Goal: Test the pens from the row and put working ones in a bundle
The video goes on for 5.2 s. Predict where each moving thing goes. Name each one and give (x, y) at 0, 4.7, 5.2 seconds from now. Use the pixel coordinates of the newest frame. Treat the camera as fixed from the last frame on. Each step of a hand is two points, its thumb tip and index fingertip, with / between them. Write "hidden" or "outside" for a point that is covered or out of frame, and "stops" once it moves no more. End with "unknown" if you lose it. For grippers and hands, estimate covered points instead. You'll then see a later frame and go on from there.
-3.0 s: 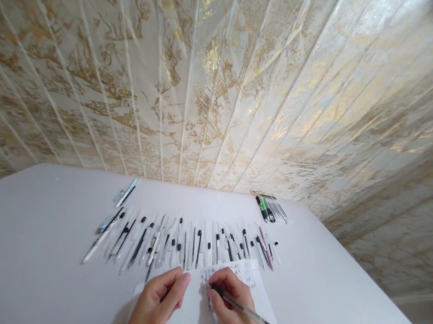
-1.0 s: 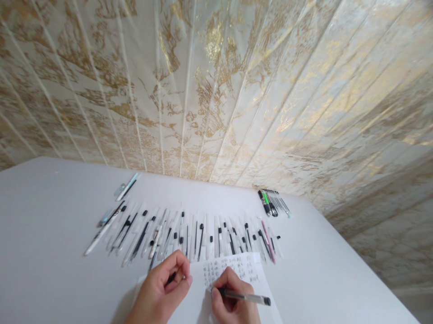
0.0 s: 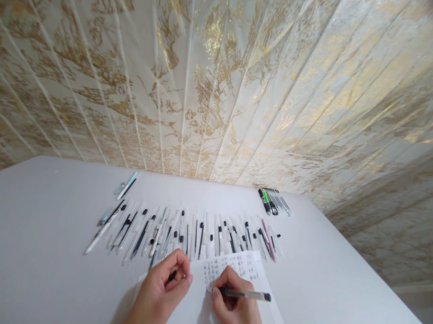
clear pen with black grip: (242, 294) (309, 209) (309, 209)
light blue and white pen: (127, 185) (134, 170) (211, 253)
black ink refill: (129, 187) hidden (204, 266)
left hand: (194, 272)/(184, 280) (148, 169)/(145, 171) (219, 245)/(216, 254)
right hand: (215, 291)/(220, 297) (203, 256)/(204, 273) (222, 226)/(212, 234)

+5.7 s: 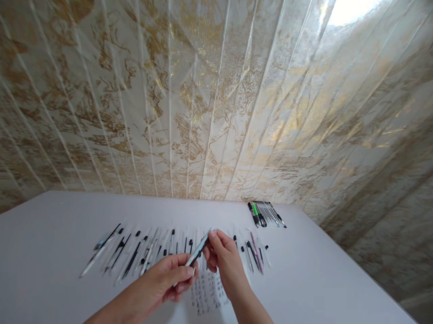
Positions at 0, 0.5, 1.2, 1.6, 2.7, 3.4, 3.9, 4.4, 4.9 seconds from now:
light blue and white pen: (194, 256) (186, 278) (155, 246) (158, 251) (202, 247) (235, 243) (212, 239) (202, 243) (198, 234)
black ink refill: hidden hidden (162, 248) (165, 250) (166, 289) (198, 243) hidden hidden hidden
left hand: (196, 268)/(197, 276) (205, 282)/(200, 296) (171, 234)/(167, 238) (172, 235)/(170, 240) (156, 217)/(156, 217) (186, 237)/(187, 240) (189, 249)/(193, 251) (175, 234)/(178, 234) (170, 228)/(172, 228)
right hand: (210, 229)/(210, 249) (196, 241)/(203, 261) (162, 313)/outside (162, 312)/outside (182, 267)/(173, 279) (207, 239)/(198, 244) (206, 252)/(210, 227) (219, 234)/(221, 259) (213, 238)/(215, 243)

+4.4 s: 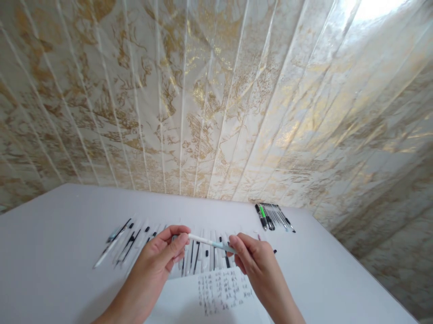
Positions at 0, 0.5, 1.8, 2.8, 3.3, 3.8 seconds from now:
light blue and white pen: (212, 243) (208, 234) (228, 251) (232, 299) (233, 317) (234, 315)
left hand: (187, 232)/(189, 233) (182, 226)/(183, 227) (199, 245)/(198, 241) (185, 292)/(176, 298) stops
right hand: (230, 235)/(232, 261) (224, 239)/(225, 244) (215, 242)/(209, 245) unknown

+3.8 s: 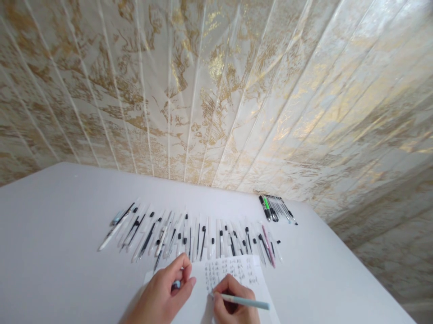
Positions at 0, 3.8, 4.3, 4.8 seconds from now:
light blue and white pen: (242, 301) (301, 213) stops
translucent pen barrel: (277, 251) (277, 251) (280, 248) (245, 246)
right hand: (213, 295)/(218, 305) (276, 235)/(278, 235) (274, 236)/(276, 235) (238, 230)/(243, 231)

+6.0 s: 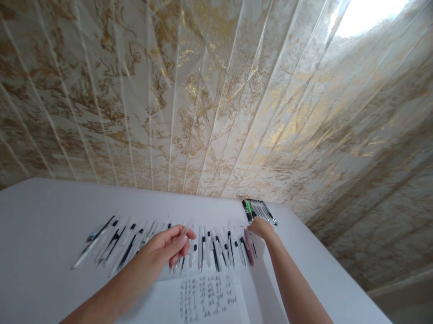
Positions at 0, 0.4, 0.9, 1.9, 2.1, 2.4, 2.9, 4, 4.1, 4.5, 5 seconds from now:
translucent pen barrel: (184, 234) (188, 234) (189, 242) (182, 229) (180, 231) (179, 228) (181, 232) (179, 237) stops
black ink refill: (251, 247) (231, 222) (214, 224) hidden hidden hidden hidden hidden hidden hidden hidden
small black pen end cap: hidden hidden hidden (201, 222) (203, 220) (199, 222) (193, 231) (190, 235) stops
left hand: (191, 232)/(195, 239) (191, 233)/(199, 230) (195, 242)/(200, 250) (185, 233)/(186, 242) (185, 232)/(181, 248) (182, 229)/(187, 240) (180, 234)/(186, 241) (180, 239)/(184, 247) (179, 240)/(183, 249) (179, 236)/(188, 237) (177, 235)/(187, 235)

